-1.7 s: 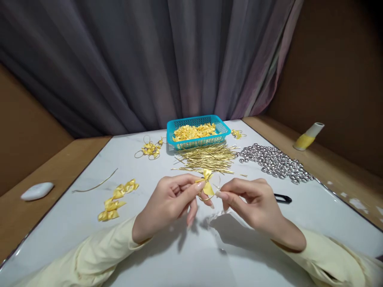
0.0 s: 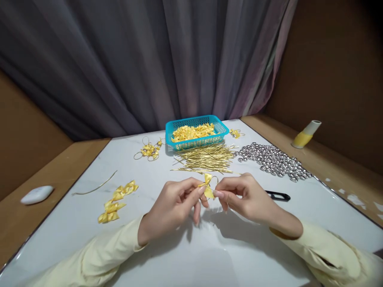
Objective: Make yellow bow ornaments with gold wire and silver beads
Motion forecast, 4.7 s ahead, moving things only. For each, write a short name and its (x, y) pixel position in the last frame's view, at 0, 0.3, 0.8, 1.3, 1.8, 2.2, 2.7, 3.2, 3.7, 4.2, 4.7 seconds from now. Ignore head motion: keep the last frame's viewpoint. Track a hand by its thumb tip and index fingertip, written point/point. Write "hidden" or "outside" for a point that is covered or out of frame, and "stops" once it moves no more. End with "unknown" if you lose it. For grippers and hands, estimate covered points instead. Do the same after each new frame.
yellow ribbon bow with gold loop and silver bead: (208, 187) (207, 184) (207, 183) (208, 184) (209, 184) (210, 184) (209, 185) (210, 189) (212, 190) (212, 190) (213, 194)
left hand: (206, 190)/(208, 203) (205, 186)/(207, 202) (206, 185)/(207, 202) (205, 186)/(207, 202) (206, 187)/(208, 201) (208, 187)/(209, 203) (205, 192)/(210, 201) (202, 203)/(210, 204) (208, 193)/(209, 209) (208, 191)/(207, 204) (211, 194)/(208, 208)
right hand: (216, 193)/(218, 206) (217, 191)/(218, 202) (219, 191)/(218, 202) (216, 192)/(219, 204) (215, 194)/(217, 205) (215, 195)/(217, 207) (214, 192)/(219, 204) (216, 196)/(222, 207) (217, 198)/(221, 210) (228, 204)/(221, 214) (234, 204)/(224, 216)

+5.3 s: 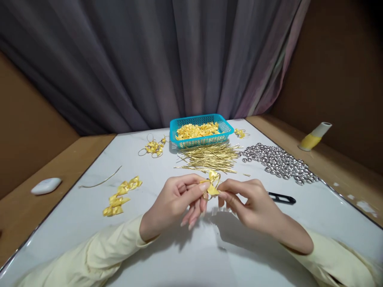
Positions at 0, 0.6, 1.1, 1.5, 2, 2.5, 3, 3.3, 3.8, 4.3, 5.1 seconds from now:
yellow ribbon bow with gold loop and silver bead: (212, 183) (211, 185) (212, 191) (208, 186) (213, 193) (215, 206) (217, 214) (219, 208) (221, 214) (222, 214) (223, 227)
left hand: (211, 185)/(209, 202) (210, 187)/(208, 202) (210, 191)/(210, 203) (208, 189)/(203, 202) (212, 192)/(209, 206) (218, 201)/(209, 216) (220, 206)/(213, 220) (221, 206)/(214, 219) (221, 210)/(215, 224) (224, 212)/(218, 226) (223, 227)/(219, 238)
right hand: (221, 195)/(221, 206) (219, 193)/(214, 202) (220, 198)/(221, 200) (225, 191)/(235, 184) (219, 187)/(225, 193) (216, 195)/(226, 198) (216, 203)/(227, 216) (220, 191)/(236, 207) (223, 177)/(238, 198) (238, 169)/(247, 190) (261, 143)/(268, 163)

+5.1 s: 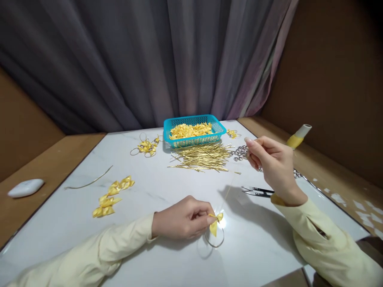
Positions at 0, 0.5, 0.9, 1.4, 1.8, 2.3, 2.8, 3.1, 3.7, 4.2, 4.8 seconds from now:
yellow ribbon bow with gold loop and silver bead: (215, 222) (210, 213) (209, 215) (210, 213) (210, 229) (209, 228) (206, 212) (204, 204) (202, 177) (206, 175) (206, 175)
left hand: (215, 221)/(211, 232) (210, 213)/(206, 222) (206, 216)/(201, 225) (209, 212)/(204, 222) (209, 223)/(203, 238) (211, 228)/(204, 241) (206, 210)/(199, 226) (204, 203)/(198, 221) (200, 180)/(197, 195) (205, 179)/(207, 200) (206, 178)/(207, 197)
right hand: (249, 142)/(256, 160) (228, 168)/(223, 177) (217, 219)/(217, 216) (218, 215)/(214, 222) (226, 228)/(215, 241) (222, 229)/(215, 239) (236, 177)/(221, 170) (250, 153)/(232, 141) (214, 181)/(210, 182) (211, 189)/(211, 194) (210, 193)/(209, 199)

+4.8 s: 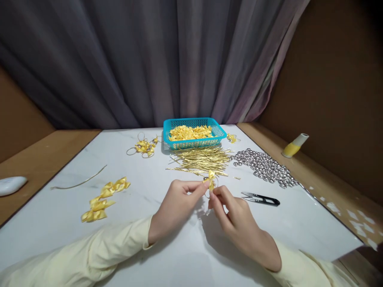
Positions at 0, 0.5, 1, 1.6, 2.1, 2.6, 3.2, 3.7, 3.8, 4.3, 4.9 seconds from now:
yellow ribbon bow with gold loop and silver bead: (211, 179) (211, 181) (208, 179) (206, 184) (211, 189) (212, 193) (207, 183) (208, 183) (208, 182) (210, 178) (212, 177)
left hand: (210, 183)/(211, 203) (212, 187)/(215, 203) (209, 186)/(210, 193) (206, 189)/(203, 199) (209, 195)/(208, 207) (209, 202)/(205, 211) (208, 183)/(207, 194) (208, 184)/(205, 201) (208, 183)/(208, 199) (211, 183)/(210, 198) (217, 179)/(214, 190)
right hand: (214, 198)/(213, 206) (213, 197)/(211, 205) (228, 186)/(230, 175) (218, 193)/(221, 205) (221, 183)/(227, 191) (219, 189)/(222, 197) (215, 197)/(222, 204) (211, 198)/(212, 197) (212, 197)/(212, 199) (214, 195)/(214, 201) (216, 196)/(213, 199)

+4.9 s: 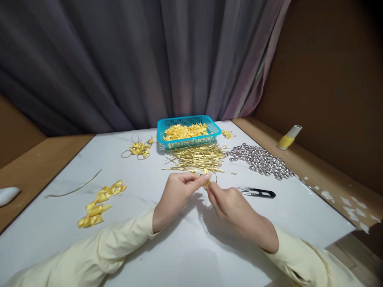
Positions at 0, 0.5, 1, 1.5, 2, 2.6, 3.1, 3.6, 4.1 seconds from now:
yellow ribbon bow with gold loop and silver bead: (206, 175) (203, 170) (205, 177) (206, 189) (209, 189) (207, 189) (212, 196) (212, 196) (211, 192)
left hand: (210, 177)/(208, 188) (205, 174)/(206, 177) (204, 182)/(206, 191) (207, 194)/(208, 205) (208, 194)/(208, 206) (210, 194)/(212, 202) (214, 204)/(215, 211) (213, 204)/(212, 212) (213, 197)/(214, 208)
right hand: (210, 193)/(208, 197) (207, 192)/(205, 187) (216, 177)/(225, 188) (211, 184)/(225, 197) (212, 181)/(227, 194) (210, 179)/(226, 192) (219, 166)/(234, 179) (219, 163)/(235, 176) (217, 180)/(222, 200)

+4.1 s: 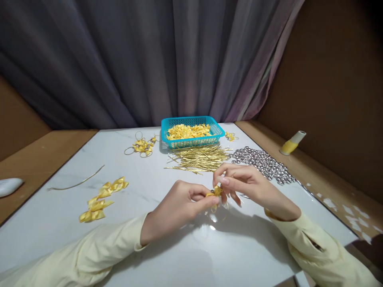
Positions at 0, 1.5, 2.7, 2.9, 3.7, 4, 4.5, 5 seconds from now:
yellow ribbon bow with gold loop and silver bead: (215, 193) (215, 195) (212, 201) (209, 200) (210, 207) stops
left hand: (217, 199)/(218, 210) (217, 201)/(219, 208) (210, 208)/(208, 218) (207, 206)/(203, 215) (210, 212)/(205, 222) (211, 214)/(207, 225) (212, 212)/(208, 221) (212, 215)/(210, 221)
right hand: (223, 182)/(226, 202) (235, 157)/(236, 172) (221, 191)/(231, 202) (220, 205)/(220, 210) (226, 206)/(230, 220) (227, 207)/(223, 221) (226, 209)/(218, 217) (224, 209)/(219, 216)

